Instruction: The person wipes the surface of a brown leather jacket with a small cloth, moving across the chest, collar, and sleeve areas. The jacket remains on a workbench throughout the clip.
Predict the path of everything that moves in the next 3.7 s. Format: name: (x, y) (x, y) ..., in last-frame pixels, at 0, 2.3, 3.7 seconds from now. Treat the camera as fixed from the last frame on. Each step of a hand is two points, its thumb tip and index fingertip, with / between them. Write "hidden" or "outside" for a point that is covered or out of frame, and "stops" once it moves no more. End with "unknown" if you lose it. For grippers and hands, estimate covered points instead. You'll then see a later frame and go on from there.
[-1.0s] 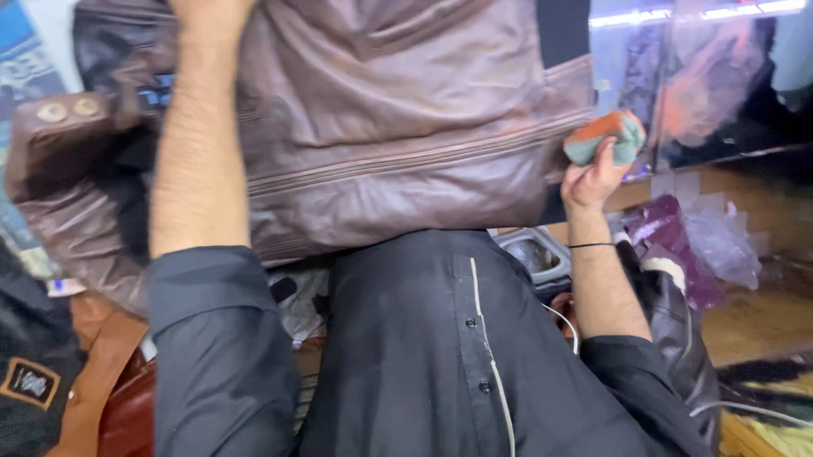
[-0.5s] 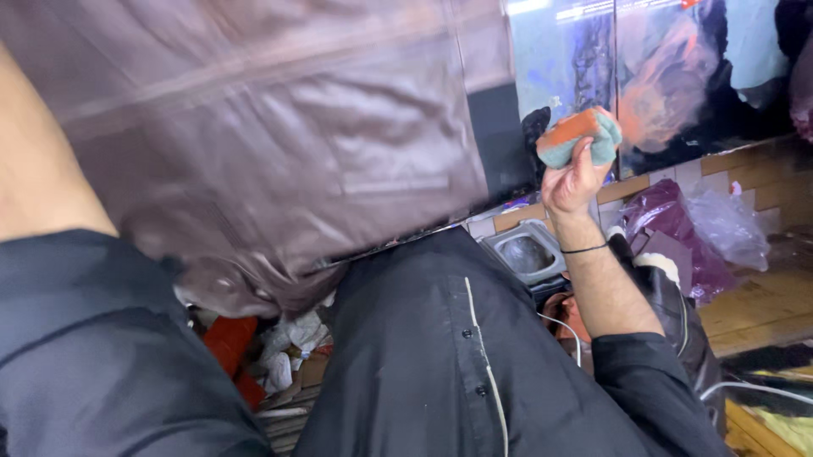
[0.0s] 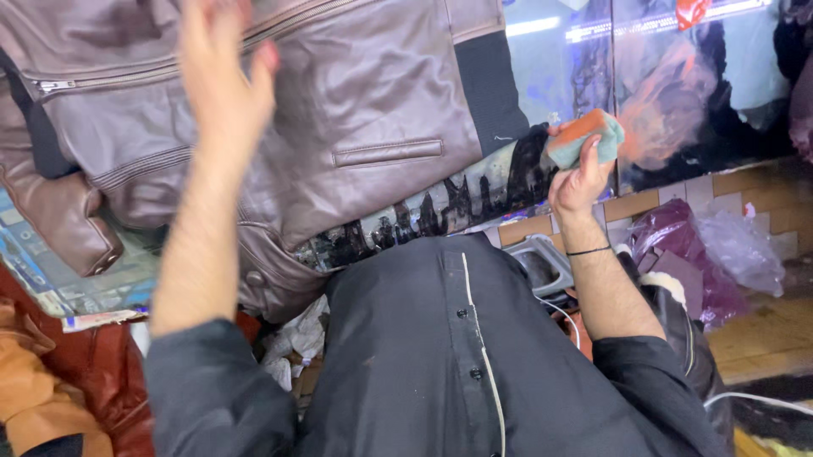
brown leather jacket: (286, 83) (261, 76) (302, 64)
small green cloth with orange stain: (584, 137) hidden (609, 118)
left hand: (279, 81)/(257, 41) (319, 231)/(319, 206) (293, 245)/(293, 222)

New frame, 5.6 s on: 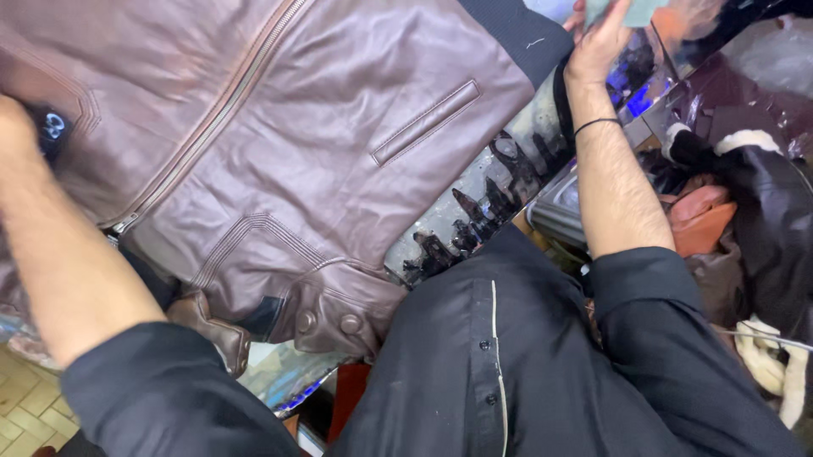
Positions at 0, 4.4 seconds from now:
brown leather jacket: (260, 114) (286, 162)
small green cloth with orange stain: (622, 10) (551, 26)
left hand: (38, 99)/(27, 99) (409, 278)/(393, 228)
right hand: outside (543, 8)/(545, 9)

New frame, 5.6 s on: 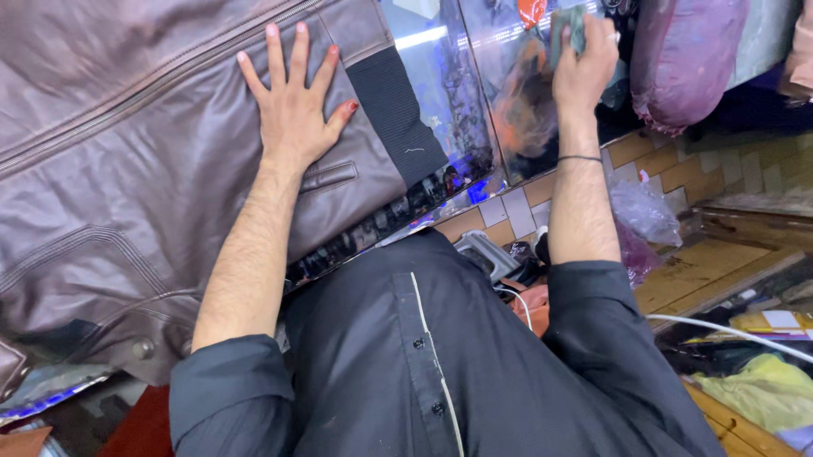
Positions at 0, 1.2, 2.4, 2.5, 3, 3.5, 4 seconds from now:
small green cloth with orange stain: (567, 32) (535, 83) (506, 139) (535, 133) (504, 126) (531, 148) (510, 118)
left hand: (354, 109)/(333, 51) (337, 108)/(318, 59) (330, 106)/(310, 63) (330, 106)/(310, 63) (330, 105)/(310, 62) (327, 103)/(307, 58) (265, 74)/(253, 40)
right hand: (561, 33)/(573, 17) (554, 78)/(555, 70) (538, 138)/(519, 129) (532, 128)/(521, 125) (545, 124)/(528, 115) (541, 149)/(518, 140) (526, 128)/(517, 107)

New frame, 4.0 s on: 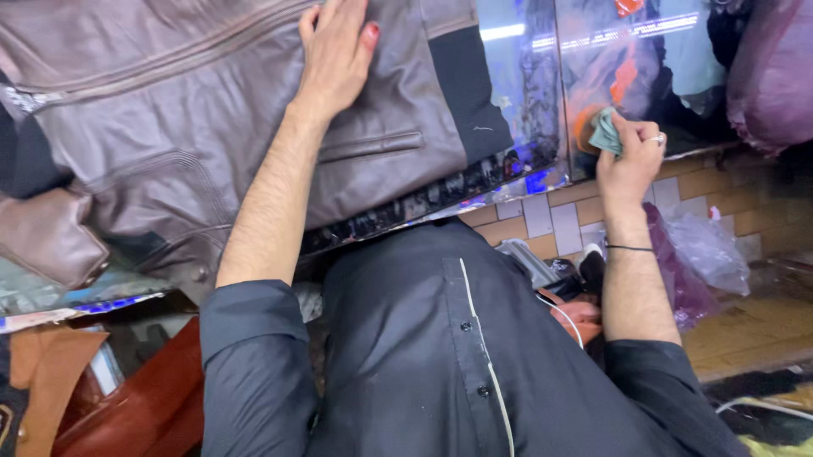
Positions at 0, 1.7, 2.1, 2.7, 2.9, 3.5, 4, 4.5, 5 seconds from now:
small green cloth with orange stain: (603, 131) (501, 91) (467, 160) (509, 135) (514, 119) (441, 126) (493, 141) (552, 140) (404, 204)
left hand: (372, 32)/outside (410, 74)/(431, 28) (411, 77)/(433, 38) (410, 71)/(433, 36) (408, 71)/(431, 37) (410, 69)/(434, 33) (408, 72)/(430, 35) (359, 208)/(351, 141) (329, 220)/(346, 141)
right hand: (618, 145)/(616, 121) (522, 84)/(524, 85) (464, 164)/(471, 151) (486, 140)/(493, 134) (500, 124)/(505, 119) (459, 126)/(468, 111) (480, 149)/(487, 138) (536, 137)/(544, 135) (429, 195)/(428, 180)

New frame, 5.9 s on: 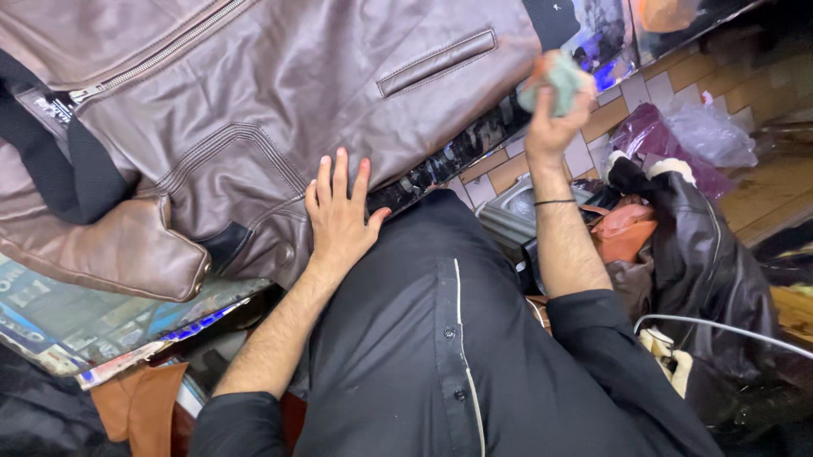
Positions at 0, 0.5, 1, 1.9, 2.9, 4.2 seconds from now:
small green cloth with orange stain: (554, 81) (585, 59) (554, 25) (435, 75) (360, 108) (379, 82)
left hand: (389, 214)/(366, 161) (379, 221)/(368, 163) (312, 212)/(300, 142) (326, 208)/(286, 125) (331, 207)/(285, 118) (327, 209)/(280, 120)
right hand: (551, 79)/(572, 67) (579, 63)/(609, 53) (563, 26)/(575, 5) (417, 83)/(420, 72) (379, 112)/(368, 83) (377, 106)/(360, 91)

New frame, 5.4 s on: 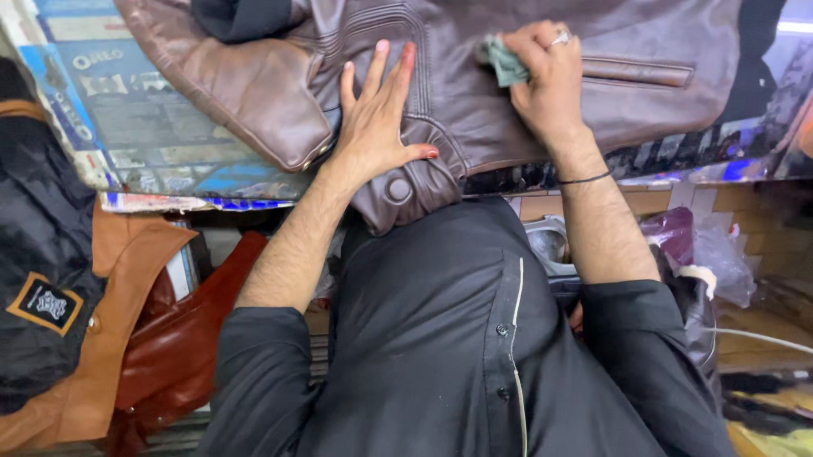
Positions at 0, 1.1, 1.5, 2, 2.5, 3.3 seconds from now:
small green cloth with orange stain: (503, 60) (440, 99) (495, 61) (462, 121) (496, 181) (573, 127)
left hand: (433, 162)/(405, 48) (425, 149)/(394, 55) (423, 145)/(418, 75) (436, 176)/(398, 87) (436, 178)/(412, 93) (428, 168)/(427, 120)
right hand: (508, 81)/(494, 59) (461, 83)/(438, 68) (510, 77)/(492, 54) (483, 127)/(452, 113) (525, 191)/(493, 172) (525, 158)/(530, 139)

